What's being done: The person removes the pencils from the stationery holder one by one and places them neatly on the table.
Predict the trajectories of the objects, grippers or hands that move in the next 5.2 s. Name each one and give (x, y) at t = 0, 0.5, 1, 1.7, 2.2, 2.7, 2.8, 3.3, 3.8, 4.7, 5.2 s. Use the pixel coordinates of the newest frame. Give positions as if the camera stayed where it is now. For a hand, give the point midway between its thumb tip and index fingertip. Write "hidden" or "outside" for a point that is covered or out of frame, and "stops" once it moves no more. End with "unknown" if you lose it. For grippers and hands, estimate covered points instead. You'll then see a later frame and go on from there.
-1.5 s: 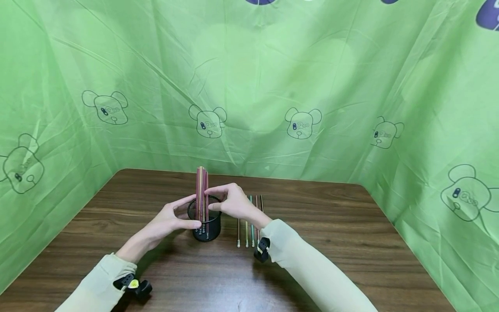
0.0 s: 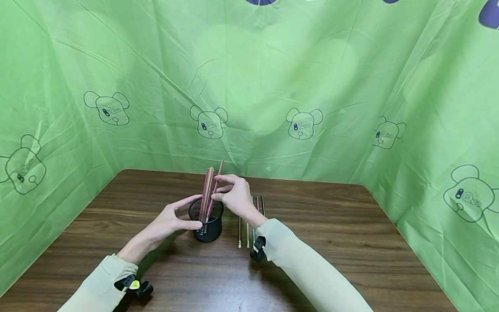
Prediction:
pink pencil: (215, 191) (220, 187) (223, 181) (230, 176) (246, 187) (262, 201) (264, 203) (271, 211) (272, 216) stops
right hand: (210, 187) (215, 183) (218, 176) (224, 172) (241, 183) (259, 197) (261, 199) (268, 207) (269, 213) stops

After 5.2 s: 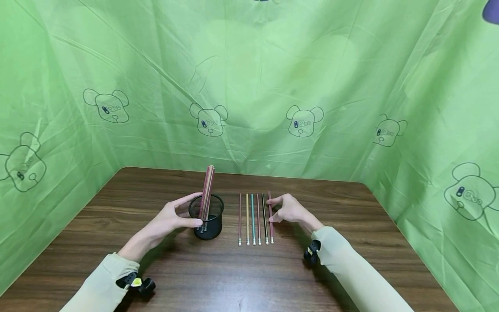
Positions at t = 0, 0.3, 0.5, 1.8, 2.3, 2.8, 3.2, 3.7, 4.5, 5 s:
right hand: (268, 213) (268, 213) (267, 214) (267, 215) (268, 213) (265, 211) (258, 210) (243, 207) (208, 199) (204, 198)

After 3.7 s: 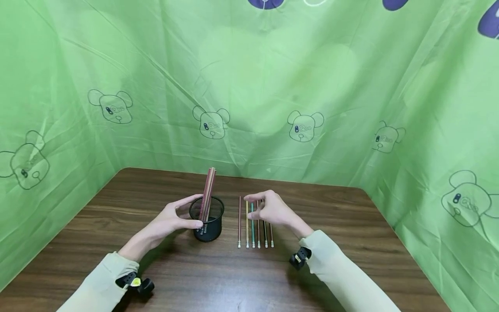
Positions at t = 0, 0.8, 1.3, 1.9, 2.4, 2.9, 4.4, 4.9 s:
yellow pencil: hidden hidden (211, 201) (210, 202) (210, 202) (211, 199) (222, 182) (228, 178)
right hand: (243, 209) (209, 201) (205, 200) (206, 200) (207, 199) (205, 198) (217, 178) (222, 175)

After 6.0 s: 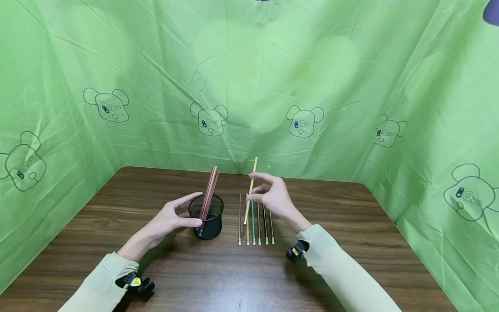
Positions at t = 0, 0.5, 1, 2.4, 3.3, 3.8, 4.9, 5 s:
yellow pencil: (251, 191) (265, 198) (281, 208) (279, 217) (278, 216) (278, 217) stops
right hand: (246, 186) (261, 195) (275, 205) (275, 212) stops

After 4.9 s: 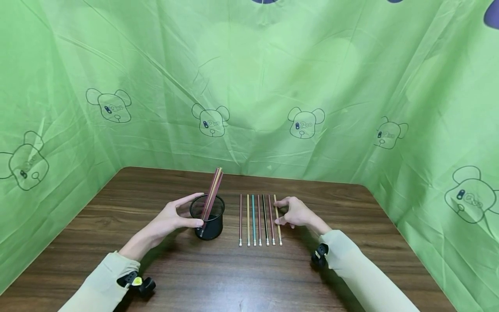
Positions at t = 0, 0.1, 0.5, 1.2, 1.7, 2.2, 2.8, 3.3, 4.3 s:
right hand: (274, 214) (274, 214) (274, 212) (260, 209) (243, 207) (226, 199) (215, 197) (212, 198) (210, 195)

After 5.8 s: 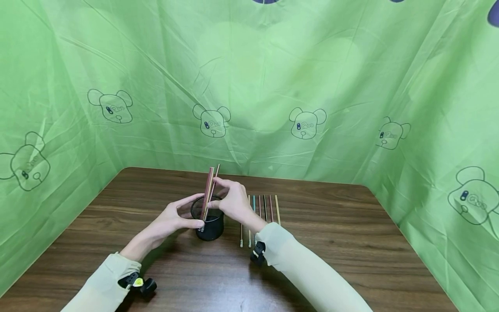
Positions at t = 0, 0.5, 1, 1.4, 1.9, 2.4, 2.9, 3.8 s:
red striped pencil: (212, 195) (217, 191) (224, 185) (228, 181) (236, 173) (249, 179) (263, 189) (284, 208)
right hand: (206, 191) (214, 184) (220, 178) (225, 172) (233, 165) (246, 171) (261, 181) (283, 201)

